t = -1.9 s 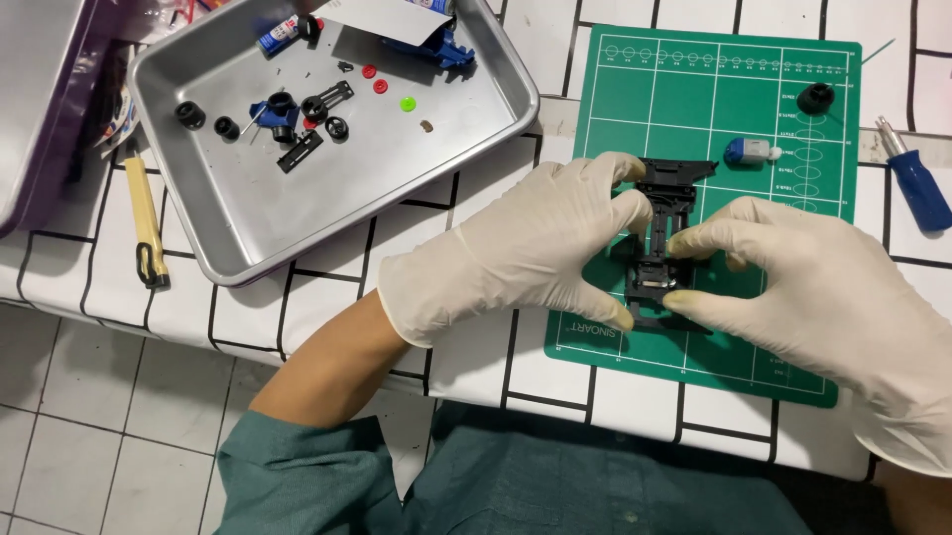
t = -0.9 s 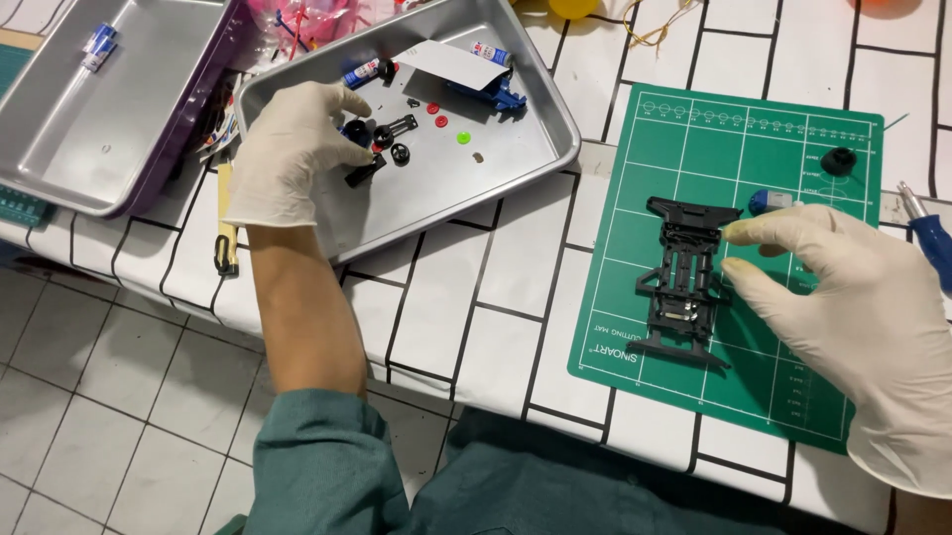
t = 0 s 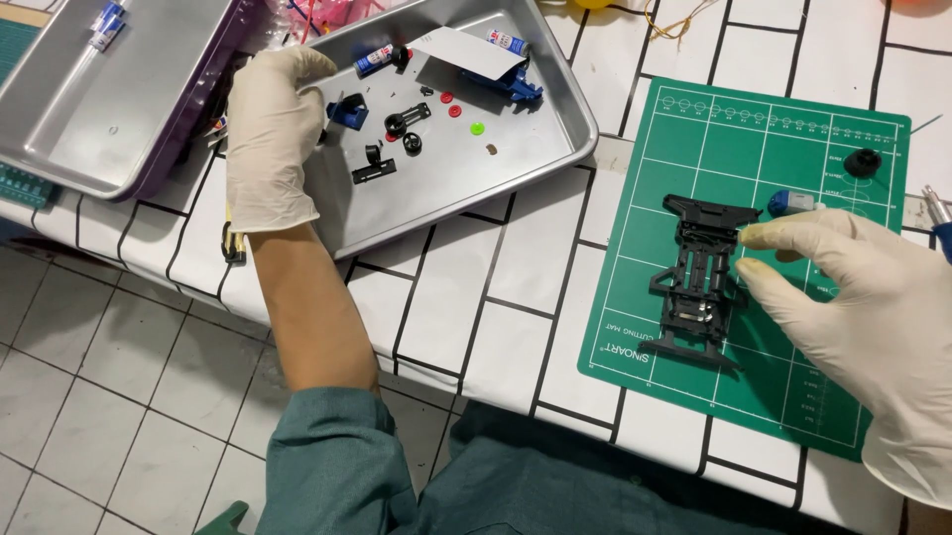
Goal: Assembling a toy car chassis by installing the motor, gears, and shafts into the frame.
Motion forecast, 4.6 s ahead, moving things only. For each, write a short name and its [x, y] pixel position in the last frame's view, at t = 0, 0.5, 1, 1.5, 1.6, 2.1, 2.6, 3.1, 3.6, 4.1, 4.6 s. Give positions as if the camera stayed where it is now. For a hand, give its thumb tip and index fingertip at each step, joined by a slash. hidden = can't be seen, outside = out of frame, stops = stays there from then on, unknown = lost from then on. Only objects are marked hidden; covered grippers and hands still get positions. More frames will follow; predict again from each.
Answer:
left hand: [301, 97]/[334, 70] [373, 147]/[388, 135] [519, 128]/[518, 102] [711, 244]/[709, 225] [702, 255]/[707, 241] [689, 276]/[707, 263] [673, 283]/[689, 259] [643, 375]/[694, 251] [641, 372]/[702, 257] [645, 371]/[690, 266] [646, 372]/[698, 258]
right hand: [747, 259]/[750, 230] [744, 266]/[747, 236] [752, 261]/[755, 229] [747, 259]/[755, 236] [721, 265]/[730, 246] [705, 276]/[714, 262] [719, 296]/[710, 286] [698, 311]/[695, 303] [698, 309]/[692, 297] [696, 290]/[701, 284] [697, 306]/[698, 269]

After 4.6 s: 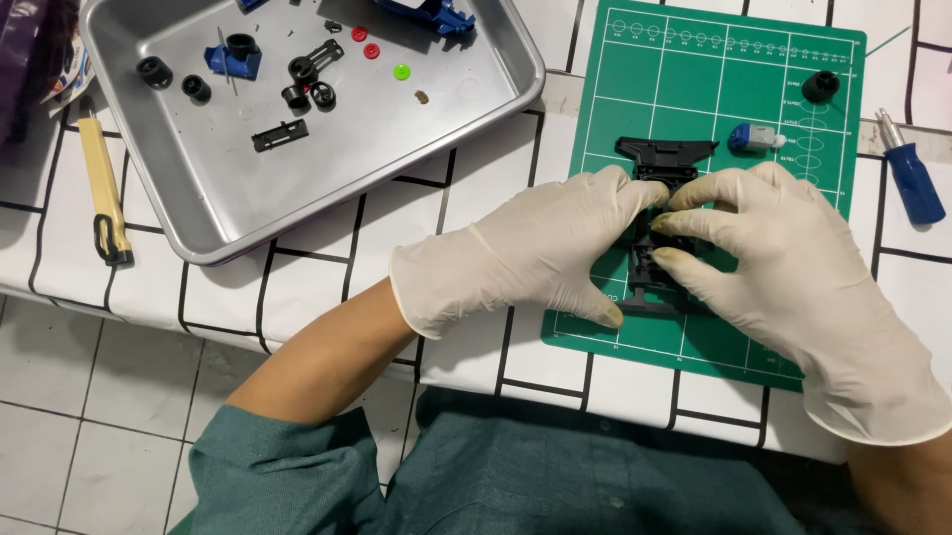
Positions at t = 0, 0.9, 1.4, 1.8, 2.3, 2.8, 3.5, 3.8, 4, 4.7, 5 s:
left hand: [615, 336]/[663, 207] [614, 335]/[655, 218] [617, 334]/[656, 215] [616, 336]/[660, 214] [615, 336]/[657, 210] [618, 334]/[659, 208] [618, 337]/[648, 221] [620, 336]/[644, 220] [623, 336]/[644, 223] [618, 338]/[641, 228] [619, 342]/[653, 214]
right hand: [663, 259]/[662, 219] [659, 258]/[655, 229] [665, 255]/[662, 225] [657, 251]/[659, 229] [674, 242]/[667, 219] [682, 254]/[659, 235] [682, 259]/[656, 241] [678, 263]/[656, 244] [681, 262]/[654, 245] [684, 261]/[658, 240] [695, 250]/[672, 230]

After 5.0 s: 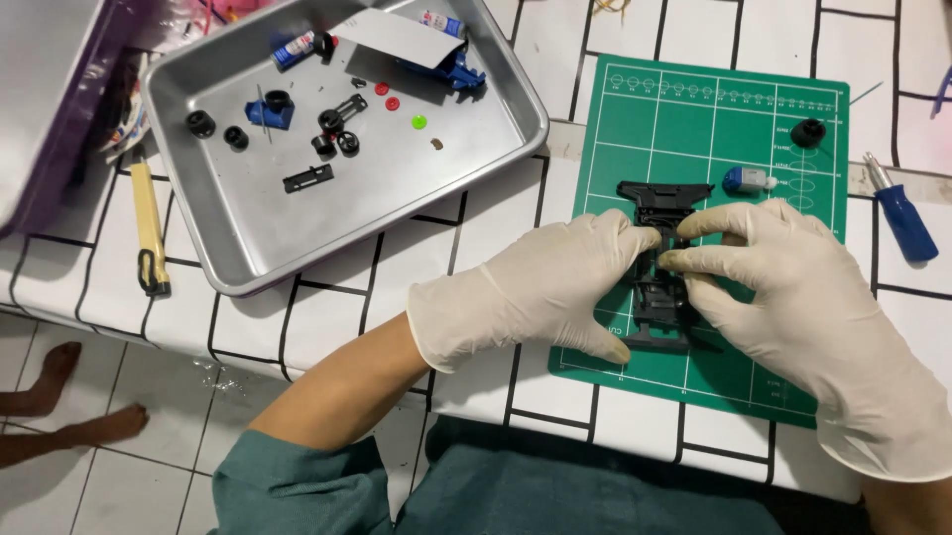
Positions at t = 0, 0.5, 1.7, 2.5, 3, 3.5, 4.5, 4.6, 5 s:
black plastic link bracket: [348, 108] [348, 108] [348, 108] [358, 115] [286, 92] [220, 92] [251, 133] [257, 142] [273, 163]
left hand: [622, 370]/[651, 248] [627, 369]/[664, 221] [316, 14]/[313, 72] [336, 119]/[347, 109] [268, 94]/[275, 75] [199, 123]/[224, 75] [239, 105]/[237, 76] [266, 30]/outside [646, 200]/[670, 168]
right hand: [692, 282]/[670, 263] [736, 238]/[723, 214] [828, 210]/[791, 183] [860, 165]/[858, 125] [847, 165]/[837, 130] unknown

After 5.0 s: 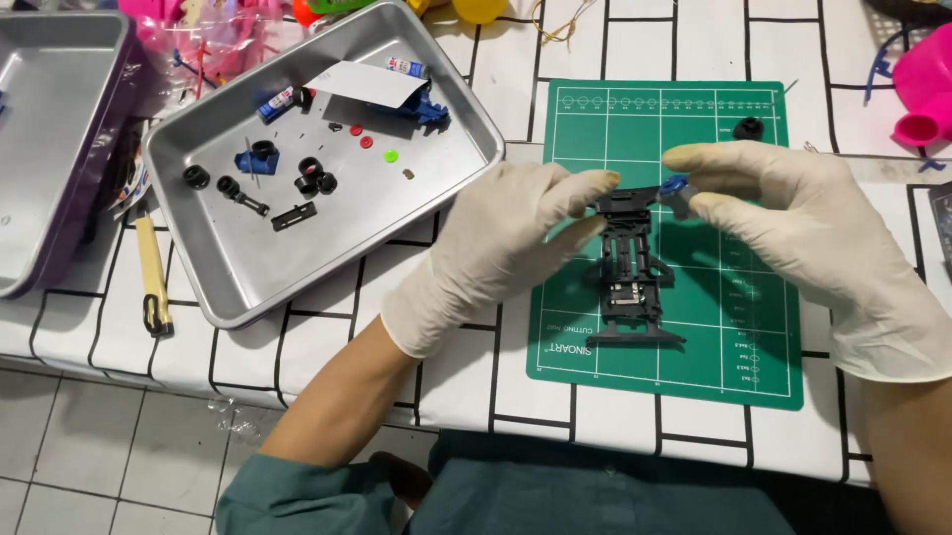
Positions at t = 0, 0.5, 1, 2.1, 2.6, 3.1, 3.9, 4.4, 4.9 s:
small blue and silver motor: [677, 187] [649, 248] [643, 251] [622, 285] [622, 291] stops
left hand: [593, 205]/[602, 174] [641, 253]/[665, 222] [620, 227]/[638, 226] [590, 316]/[603, 276] [594, 328]/[610, 272] [601, 305]/[615, 277] [610, 292]/[611, 278] [601, 282]/[602, 283] [593, 281]/[588, 286]
right hand: [689, 202]/[668, 161] [668, 243]/[629, 199] [658, 256]/[636, 232] [643, 300]/[636, 291] [633, 305]/[620, 289] [636, 308]/[622, 291] [633, 303]/[622, 296] [629, 293]/[635, 301] [629, 292]/[640, 305]

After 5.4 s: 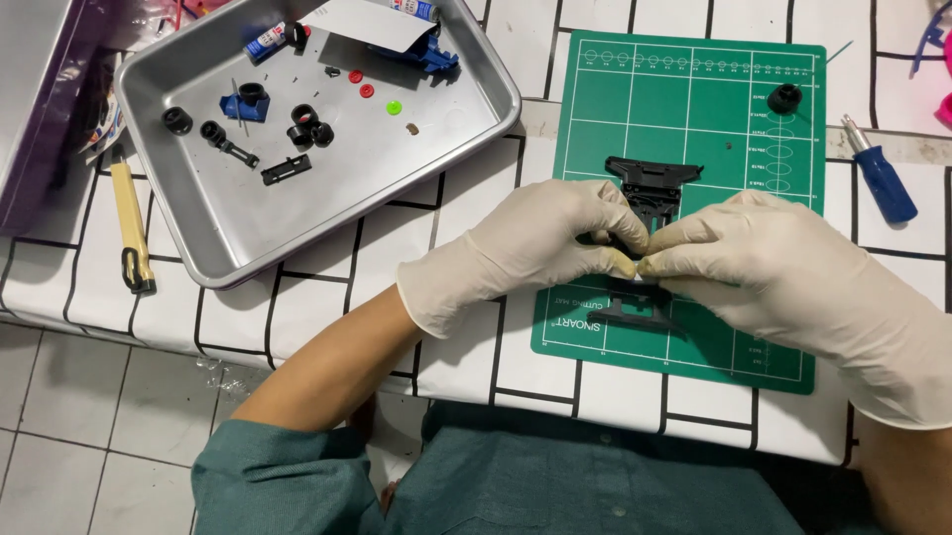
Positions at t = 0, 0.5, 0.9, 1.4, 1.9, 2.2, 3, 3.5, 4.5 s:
left hand: [633, 283]/[646, 252] [642, 293]/[651, 260] [641, 289]/[652, 259] [641, 290]/[646, 263] [640, 288]/[642, 268] [639, 287]/[642, 267] [635, 264]/[627, 260] [622, 280]/[634, 260] [625, 282]/[627, 264]
right hand: [667, 279]/[648, 269] [685, 287]/[666, 266] [680, 292]/[665, 272] [682, 282]/[654, 260] [671, 280]/[656, 275] [676, 286]/[658, 275] [648, 279]/[644, 260] stops

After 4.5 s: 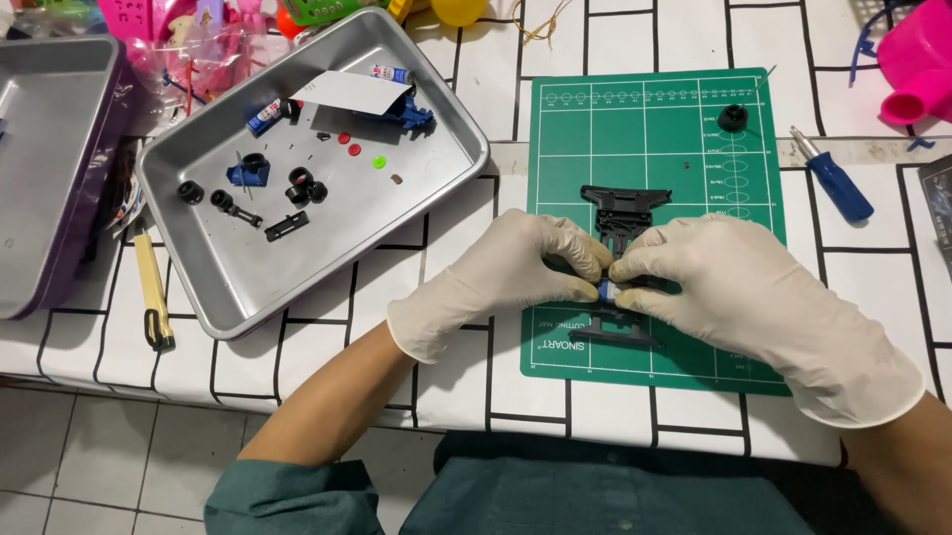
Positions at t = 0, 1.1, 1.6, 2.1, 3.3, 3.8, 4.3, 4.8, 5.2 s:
small green gear: [378, 162] [378, 162] [378, 162] [378, 162] [378, 162] [370, 153] [362, 143] [512, 183] hidden
left hand: [597, 303]/[596, 286] [607, 288]/[588, 274] [616, 293]/[596, 278] [613, 294]/[596, 275] [363, 162]/[368, 148] [362, 166]/[381, 160] [359, 145]/[359, 145] [497, 174]/[506, 167] [547, 223]/[577, 210]
right hand: [621, 304]/[614, 275] [634, 283]/[630, 267] [630, 291]/[624, 281] [632, 292]/[631, 286] [754, 109]/[783, 73] [747, 85]/[754, 72] [749, 90]/[742, 84] [748, 104]/[739, 97] [726, 130]/[710, 122]

